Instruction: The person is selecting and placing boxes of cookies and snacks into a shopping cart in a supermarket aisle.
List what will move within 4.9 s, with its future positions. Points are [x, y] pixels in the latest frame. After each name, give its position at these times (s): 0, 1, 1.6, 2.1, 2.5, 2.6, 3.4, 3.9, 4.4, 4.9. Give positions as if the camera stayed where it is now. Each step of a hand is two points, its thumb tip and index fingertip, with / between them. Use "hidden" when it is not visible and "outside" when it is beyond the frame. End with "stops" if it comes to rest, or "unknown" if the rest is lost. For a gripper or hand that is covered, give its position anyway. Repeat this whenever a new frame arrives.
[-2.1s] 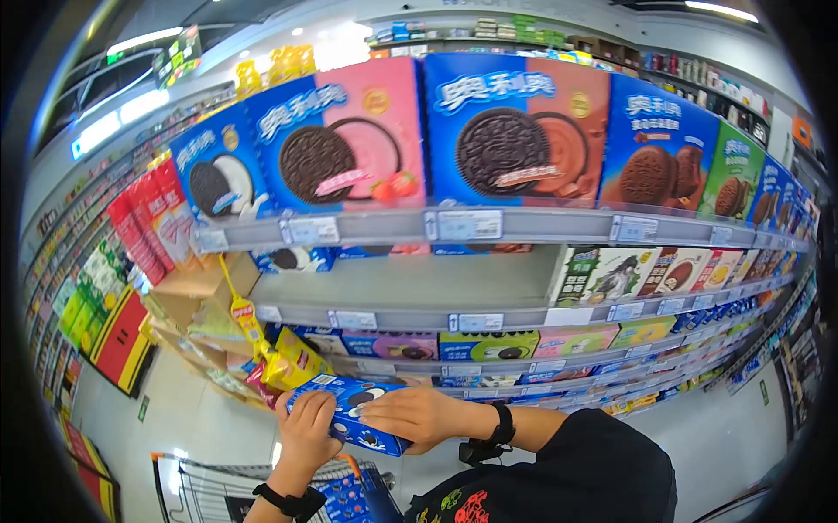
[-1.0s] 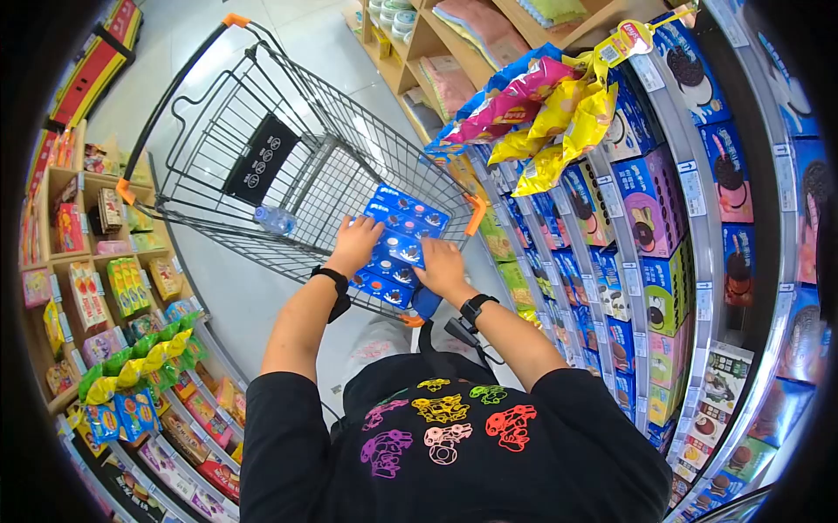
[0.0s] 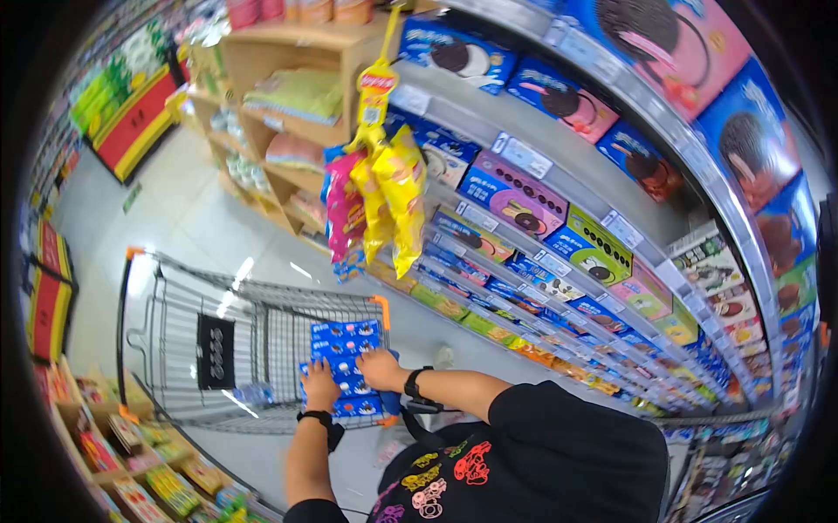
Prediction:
left hand: [335, 387]/[323, 359] [627, 180]/[636, 170] [600, 150]/[600, 117] [589, 139]/[591, 108] [585, 137]/[590, 99] [573, 129]/[580, 93] [559, 121]/[575, 86] [585, 131]/[594, 107] [589, 131]/[606, 108] [606, 161]/[622, 126]
right hand: [368, 375]/[364, 365] [620, 171]/[624, 151] [627, 144]/[623, 132] [624, 145]/[620, 132] [617, 132]/[617, 122] [592, 117]/[593, 109] [607, 123]/[612, 103] [657, 139]/[644, 121] [626, 151]/[643, 120] [630, 156]/[632, 144]

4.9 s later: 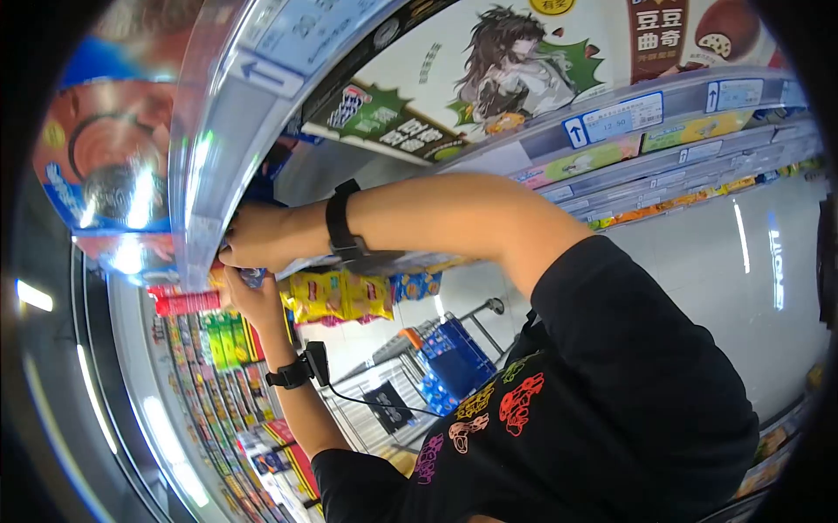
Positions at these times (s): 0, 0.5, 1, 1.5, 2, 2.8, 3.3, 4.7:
blue and pink Oreo cookie box: [251, 272] [402, 400] [505, 405] [486, 389] [390, 382] [415, 366] [422, 362] [417, 352]
left hand: [264, 266]/[232, 252] [424, 405]/[401, 399] [521, 405]/[499, 393] [509, 393]/[489, 389] [396, 401]/[386, 396] [417, 380]/[409, 369] [422, 380]/[414, 367] [271, 247]/[258, 237]
right hand: [249, 262]/[239, 253] [427, 408]/[394, 412] [513, 409]/[496, 395] [478, 397]/[461, 387] [393, 377]/[378, 366] [425, 367]/[412, 356] [440, 362]/[426, 352] [263, 196]/[247, 175]

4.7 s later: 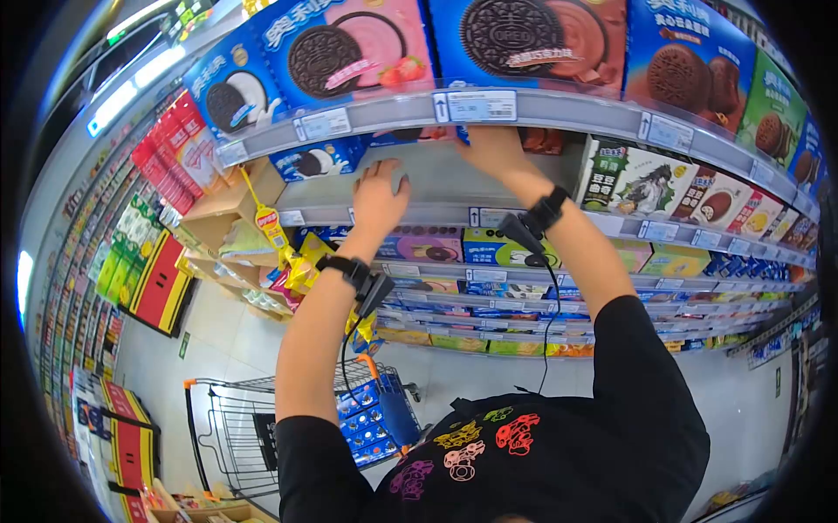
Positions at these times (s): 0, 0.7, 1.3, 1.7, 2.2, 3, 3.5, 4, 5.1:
blue original Oreo cookie box: [318, 160] [318, 160] [318, 160] [318, 160] [318, 160] [318, 160] [316, 159] [317, 160] [358, 172]
left hand: [403, 179]/[396, 163] [417, 166]/[388, 147] [415, 168]/[390, 157] [414, 166]/[396, 160] [414, 165]/[400, 161] [410, 167]/[398, 167] [413, 175]/[403, 170] [314, 199]/[294, 191] [290, 171]/[310, 172]

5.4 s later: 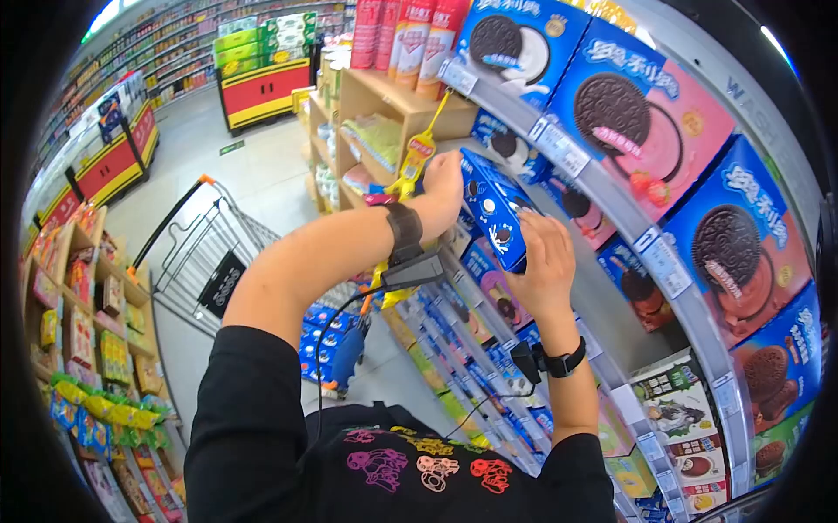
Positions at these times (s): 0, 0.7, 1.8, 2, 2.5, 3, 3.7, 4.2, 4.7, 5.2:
blue original Oreo cookie box: [494, 209] [334, 247] [301, 356] [300, 353] [303, 351] [289, 368] [295, 376] [286, 378] [259, 361] [258, 360]
left hand: [455, 153]/[459, 157] [296, 193]/[304, 195] [284, 331]/[284, 331] [279, 322]/[281, 334] [273, 343]/[282, 342] [254, 344]/[254, 346] [270, 375]/[255, 354] [262, 376]/[247, 350] [236, 351]/[225, 331] [239, 343]/[226, 328]
right hand: [518, 251]/[523, 222] [324, 266]/[322, 238] [315, 339]/[323, 334] [314, 340]/[319, 330] [318, 335]/[319, 331] [308, 357]/[311, 361] [331, 401]/[328, 377] [313, 406]/[314, 382] [279, 400]/[280, 370] [281, 403]/[281, 371]

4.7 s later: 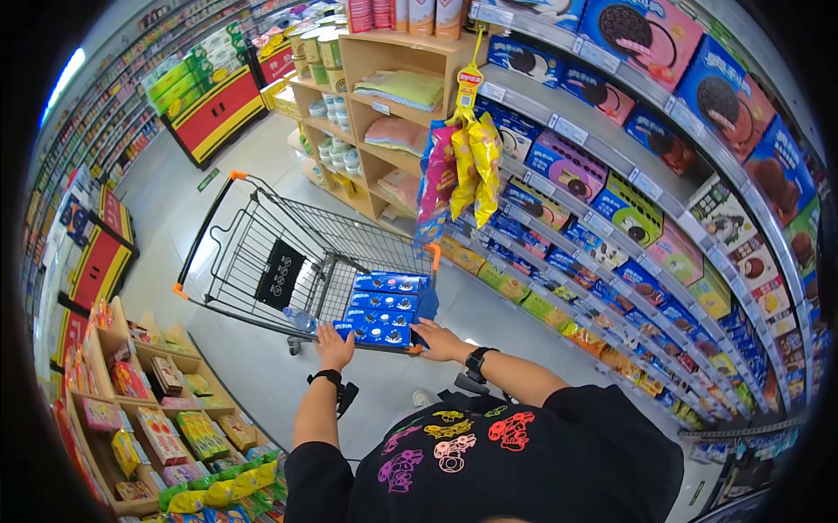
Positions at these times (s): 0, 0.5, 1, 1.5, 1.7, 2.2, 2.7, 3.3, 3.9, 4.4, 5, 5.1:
left hand: [353, 336]/[328, 324] [352, 326]/[328, 321] [475, 187]/[464, 165] [573, 115]/[569, 96] [577, 102]/[573, 81] [562, 91]/[554, 70] [563, 99]/[557, 79] [564, 98]/[558, 82] [558, 90]/[545, 71] [556, 85]/[548, 63] [557, 88]/[542, 62] [556, 89]/[540, 64]
right hand: [424, 355]/[412, 326] [427, 356]/[414, 326] [519, 248]/[510, 231] [612, 107]/[613, 98] [614, 106]/[614, 105] [625, 114]/[627, 112] [642, 127]/[647, 126] [646, 130]/[651, 129] [593, 81]/[597, 70] [548, 72]/[550, 60] [545, 70]/[547, 56] [544, 68]/[546, 52]

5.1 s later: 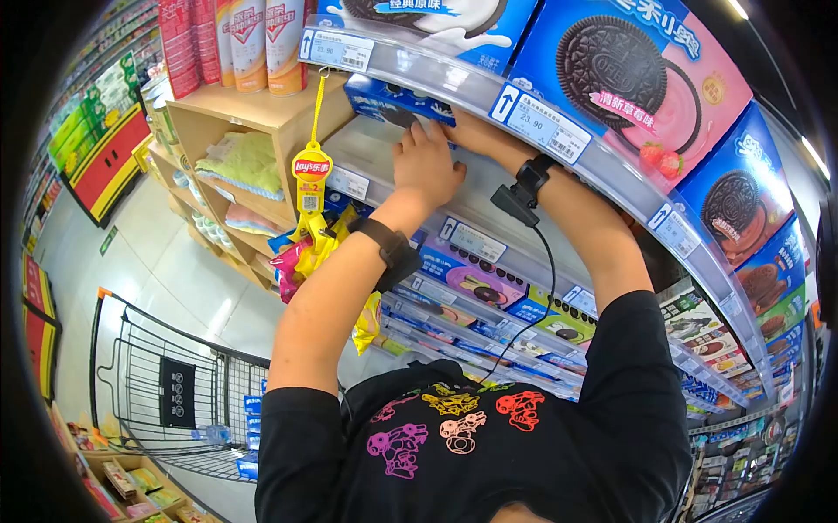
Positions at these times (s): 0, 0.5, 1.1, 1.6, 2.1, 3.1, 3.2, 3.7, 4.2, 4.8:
blue original Oreo cookie box: hidden hidden [275, 477] [275, 477] [268, 477] [255, 477] [256, 476] [258, 473] [261, 472] [264, 468]
blue original Oreo cookie box: [398, 105] [412, 119] [494, 268] [378, 479] [271, 511] [258, 448] [262, 449] [265, 441] stops
left hand: [456, 165]/[430, 122] [464, 175]/[452, 140] [510, 343]/[518, 304] [410, 500]/[400, 484] [302, 522]/[287, 510] [290, 459]/[253, 463] [292, 459]/[256, 469] [293, 460]/[254, 465] [290, 458]/[255, 469] [292, 456]/[257, 462]
right hand: [438, 127]/[444, 95] [466, 149]/[460, 108] [554, 358]/[563, 336] [423, 520]/[401, 522] outside [292, 463]/[261, 448] [300, 465]/[264, 449] [298, 453]/[272, 437] [298, 448]/[277, 429] [299, 444]/[277, 429]

